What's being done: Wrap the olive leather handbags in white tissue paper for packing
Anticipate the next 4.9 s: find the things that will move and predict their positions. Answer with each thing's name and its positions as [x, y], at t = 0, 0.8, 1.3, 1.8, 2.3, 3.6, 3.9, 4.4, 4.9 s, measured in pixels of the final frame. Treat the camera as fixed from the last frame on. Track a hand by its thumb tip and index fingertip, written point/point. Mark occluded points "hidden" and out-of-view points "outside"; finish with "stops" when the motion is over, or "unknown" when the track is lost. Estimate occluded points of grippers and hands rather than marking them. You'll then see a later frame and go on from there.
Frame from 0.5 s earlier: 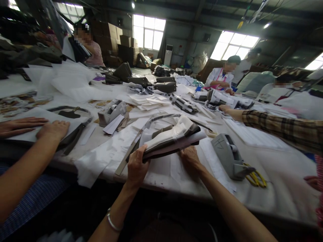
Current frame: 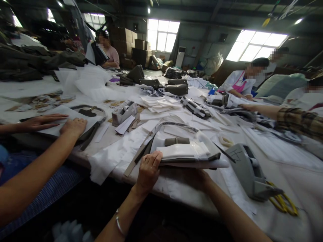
olive leather handbag with white padding: [184, 152] [189, 162] [188, 156] stops
long white tissue paper strip: [171, 176] [166, 146] [160, 148] [160, 148] [162, 144] [169, 143] [169, 142] [171, 157] [172, 157]
left hand: [156, 164]/[164, 154] [161, 178]/[168, 170] [159, 177]/[167, 169] [161, 177]/[167, 169] [160, 176]/[167, 168] [173, 169]/[177, 162] [172, 169]/[177, 162] [169, 169]/[172, 161] [174, 171]/[177, 165]
right hand: [187, 164]/[185, 158] [179, 144]/[175, 144] [162, 145]/[167, 142] [162, 140]/[163, 145] [162, 136]/[165, 140] [172, 130]/[174, 132] [168, 127]/[170, 129] [174, 166]/[172, 168] [176, 176]/[173, 179]

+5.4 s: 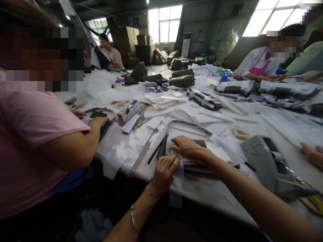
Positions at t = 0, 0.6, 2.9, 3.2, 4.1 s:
long white tissue paper strip: [176, 161] [176, 160] [177, 161] [175, 163] [177, 180]
left hand: [172, 168]/[181, 158] [173, 168]/[181, 158] [176, 171]/[180, 162] [175, 163]/[178, 157] [177, 165]/[180, 166]
right hand: [171, 146]/[171, 142] [181, 140]/[178, 139] [186, 173]/[176, 166] [187, 172]/[180, 170] [182, 194]/[179, 199]

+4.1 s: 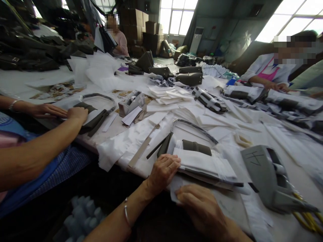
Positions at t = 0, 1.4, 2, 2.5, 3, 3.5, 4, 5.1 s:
long white tissue paper strip: [176, 182] [174, 153] [173, 152] [175, 149] stops
piece of clear tape: hidden hidden hidden hidden [298, 192] hidden hidden [174, 145]
left hand: [178, 166]/[181, 167] [178, 157]/[176, 163] [187, 172]/[188, 166] [181, 173]/[187, 163] [179, 171]/[187, 163] [180, 171]/[186, 164] stops
right hand: [183, 198]/[179, 203] [176, 150]/[178, 153] [177, 151]/[178, 154] [214, 147]/[211, 147] [306, 192]/[299, 197] unknown

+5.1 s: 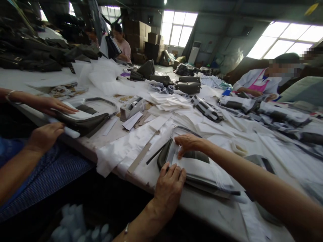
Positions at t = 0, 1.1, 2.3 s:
left hand: [182, 177]/[185, 170] [187, 184]/[189, 178] [178, 142]/[177, 138]
right hand: [179, 159]/[178, 146] [174, 157]/[176, 145] [200, 126]/[201, 128]

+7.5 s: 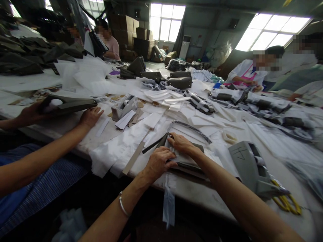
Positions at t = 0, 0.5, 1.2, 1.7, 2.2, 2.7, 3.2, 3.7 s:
long white tissue paper strip: [169, 176] [169, 183] [174, 165] [173, 154] [172, 153] [172, 151] [171, 148] [171, 146]
piece of clear tape: hidden hidden [183, 175] [179, 153] hidden hidden hidden hidden
left hand: [177, 164]/[177, 159] [177, 165]/[177, 161] [170, 165]/[177, 164] [171, 156]/[170, 162] [173, 157]/[175, 158] [181, 170]/[179, 160] [180, 167]/[178, 161] [181, 170]/[178, 162]
right hand: [168, 139]/[167, 138] [183, 184]/[174, 181] [178, 164]/[171, 163] [173, 152]/[176, 158] [174, 152]/[176, 155] [175, 150]/[177, 150] [173, 156]/[167, 154] [172, 137]/[172, 135]

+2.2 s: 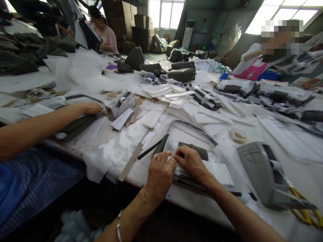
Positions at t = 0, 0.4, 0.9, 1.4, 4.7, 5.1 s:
long white tissue paper strip: [173, 155] [173, 152] [172, 149] [171, 147] [174, 156] [174, 156]
coiled wrapped bag strap: hidden hidden hidden hidden [174, 96] [184, 133]
left hand: [174, 162]/[175, 163] [182, 176]/[180, 166] [181, 173]/[179, 167] [182, 176]/[179, 168] [183, 166]/[174, 166] [180, 158]/[173, 161]
right hand: [175, 155]/[177, 158] [176, 152]/[178, 152] [173, 161]/[167, 157] [173, 138]/[172, 135] [172, 98]/[173, 96] [187, 130]/[183, 123]

